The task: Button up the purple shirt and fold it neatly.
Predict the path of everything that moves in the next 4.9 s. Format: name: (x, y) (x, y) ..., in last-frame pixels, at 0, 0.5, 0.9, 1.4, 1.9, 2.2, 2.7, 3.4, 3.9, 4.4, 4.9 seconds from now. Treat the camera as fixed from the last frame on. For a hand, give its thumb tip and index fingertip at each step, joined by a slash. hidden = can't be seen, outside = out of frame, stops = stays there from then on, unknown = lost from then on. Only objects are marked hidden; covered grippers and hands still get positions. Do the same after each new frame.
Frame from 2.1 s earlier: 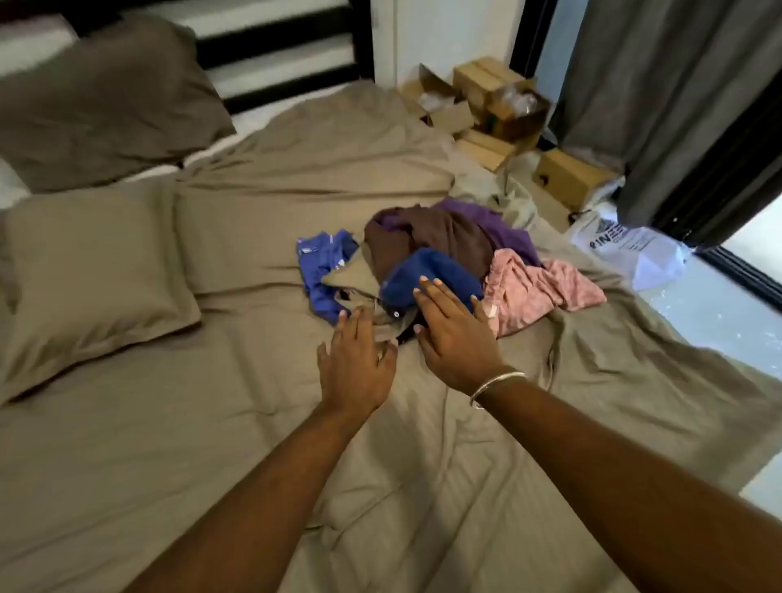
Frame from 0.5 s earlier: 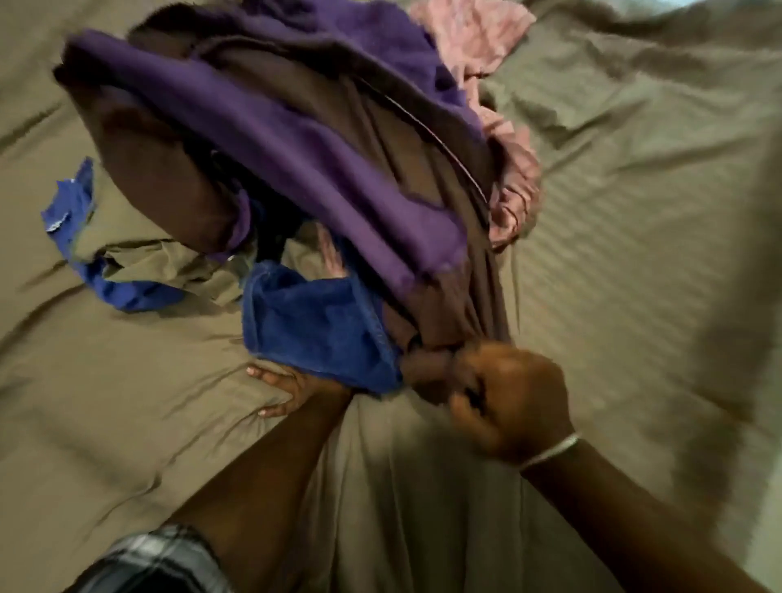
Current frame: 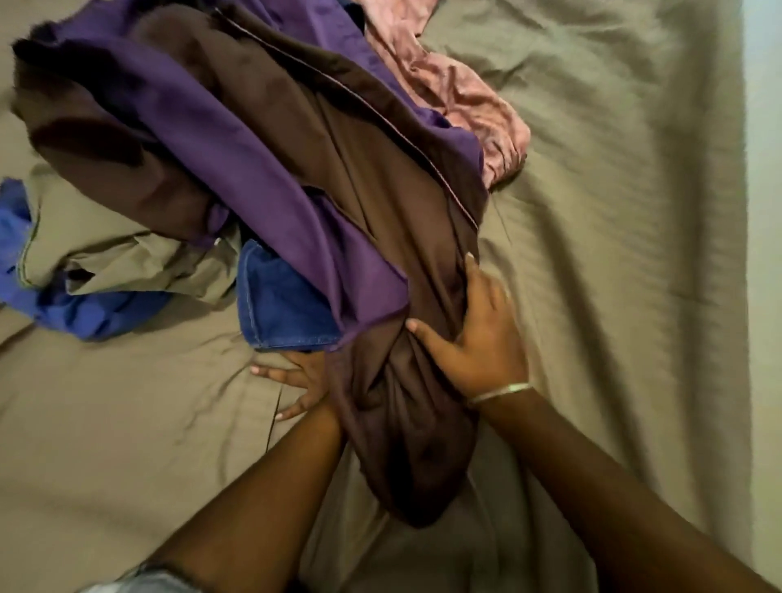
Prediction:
purple button-up shirt with brown lining: (312, 196) (302, 341) outside outside outside outside outside hidden hidden hidden hidden
right hand: (415, 321)/(467, 265) (440, 418)/(456, 458) outside outside outside outside unknown

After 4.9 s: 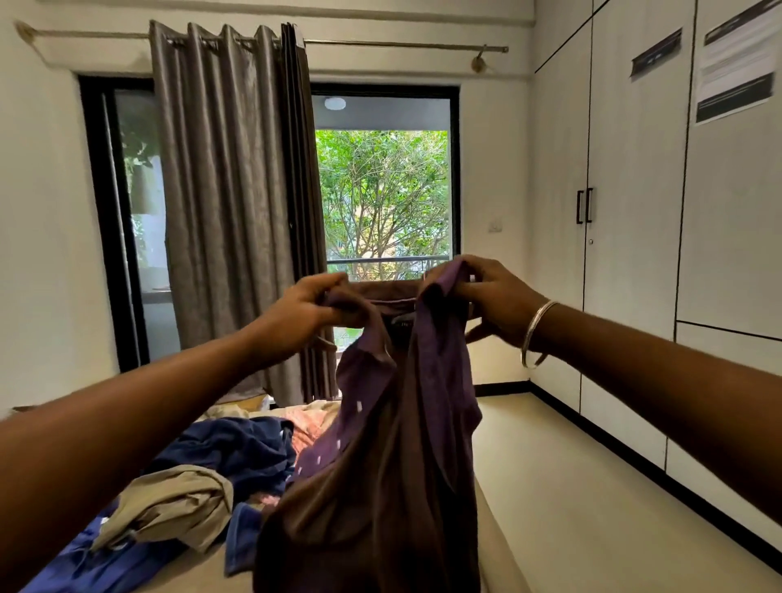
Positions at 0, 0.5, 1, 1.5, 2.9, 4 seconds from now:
purple button-up shirt with brown lining: (391, 446) (423, 436) outside outside outside outside
left hand: (361, 317)/(361, 312) (378, 292)/(366, 297) outside outside outside outside
right hand: (437, 292)/(431, 282) (410, 303)/(411, 291) outside outside outside outside

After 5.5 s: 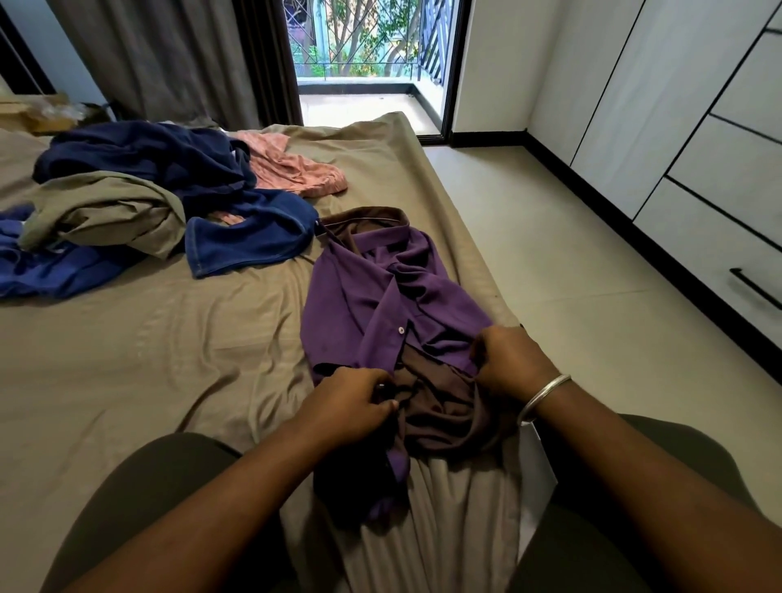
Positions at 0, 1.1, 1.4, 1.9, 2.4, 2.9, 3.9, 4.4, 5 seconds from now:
left hand: (397, 398)/(395, 381) (377, 336)/(392, 337) (352, 326)/(369, 324) (392, 292)/(398, 287) (415, 273)/(417, 275) (359, 382)/(359, 385) (371, 345)/(377, 356) (370, 323)/(371, 339) (370, 367)/(371, 353)
right hand: (479, 366)/(475, 358) (433, 410)/(424, 379) (410, 398)/(414, 379) (434, 418)/(420, 424) (427, 433)/(463, 398) (417, 374)/(412, 363) (385, 384)/(387, 379) (372, 423)/(389, 400) (416, 340)/(425, 341)

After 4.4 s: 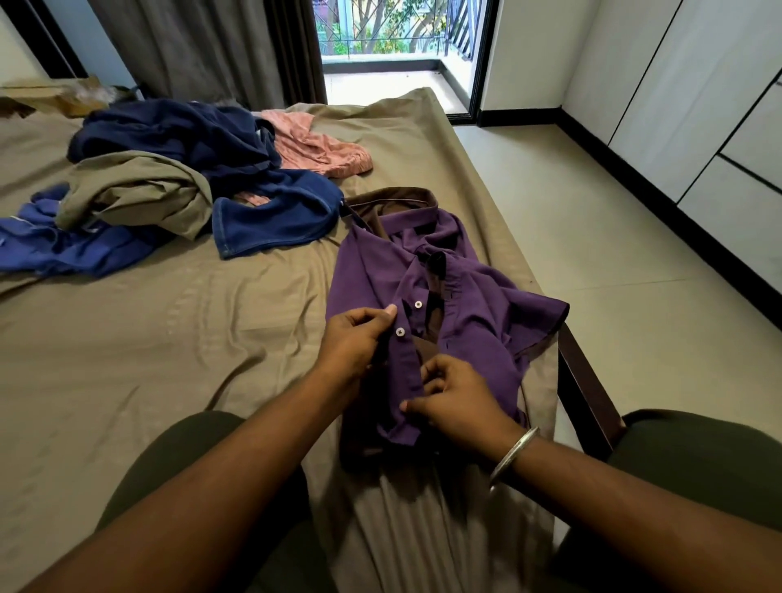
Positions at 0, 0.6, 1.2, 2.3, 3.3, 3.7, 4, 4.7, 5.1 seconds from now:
purple button-up shirt with brown lining: (430, 320) (432, 326) stops
left hand: (398, 306)/(398, 323) (396, 353)/(398, 338) (418, 357)/(410, 356) (420, 353)/(420, 364) (422, 342)/(425, 353) (410, 352)/(415, 358) (407, 358)/(420, 365) (429, 398)/(416, 418) (412, 351)/(405, 360)
right hand: (398, 410)/(417, 387) (445, 326)/(454, 327) (451, 335)/(455, 340) (423, 351)/(422, 349) (420, 350)/(419, 343) (411, 361)/(417, 346) (408, 355)/(414, 351) (413, 360)/(434, 357) (406, 346)/(422, 338)

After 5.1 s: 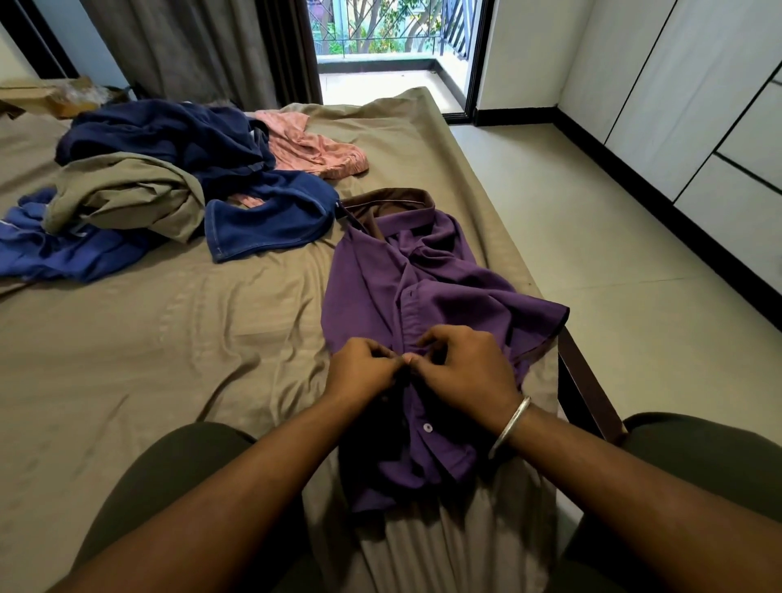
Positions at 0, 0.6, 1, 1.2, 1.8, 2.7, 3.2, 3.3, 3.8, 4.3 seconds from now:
left hand: (408, 356)/(401, 366) (370, 364)/(374, 356) (403, 341)/(396, 344) (408, 358)/(396, 354) (415, 342)/(407, 341) (411, 343)/(409, 345) (404, 345)/(410, 358) (410, 337)/(414, 356) (404, 348)/(408, 351) (404, 348)/(409, 350)
right hand: (402, 353)/(418, 343) (438, 357)/(434, 349) (432, 355)/(424, 355) (426, 355)/(423, 349) (422, 336)/(423, 333) (416, 341)/(407, 341) (412, 346)/(408, 342) (412, 347)/(408, 340) (407, 356)/(407, 344) (412, 339)/(410, 348)

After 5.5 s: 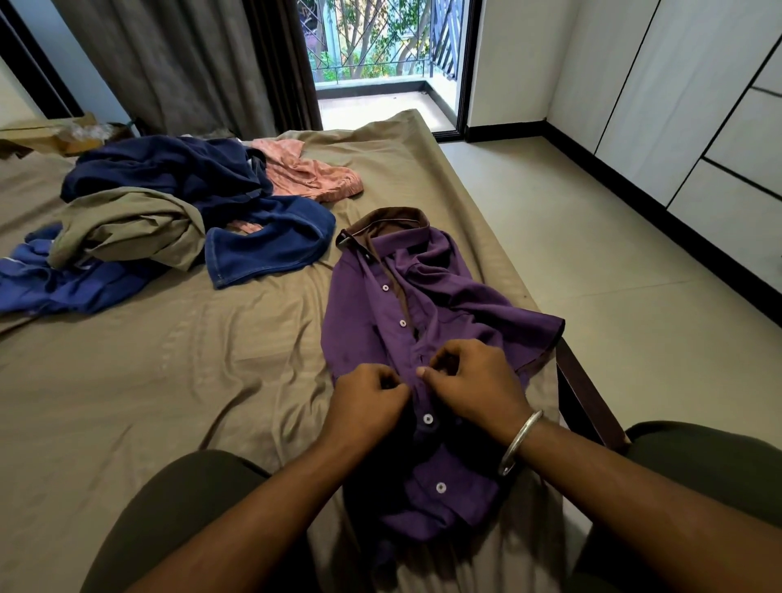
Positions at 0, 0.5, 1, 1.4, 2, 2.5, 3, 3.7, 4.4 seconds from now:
left hand: (403, 383)/(403, 394) (401, 373)/(388, 363) (406, 353)/(404, 349) (419, 360)/(408, 361) (414, 362)/(408, 364) (412, 353)/(409, 353) (414, 350)/(412, 350) (414, 361)/(413, 357) (414, 375)/(416, 364)
right hand: (421, 363)/(432, 366) (445, 359)/(419, 356) (459, 351)/(430, 353) (436, 356)/(426, 350) (432, 351)/(418, 349) (429, 345)/(417, 342) (426, 350)/(412, 345) (421, 353)/(412, 350) (418, 362)/(412, 350)

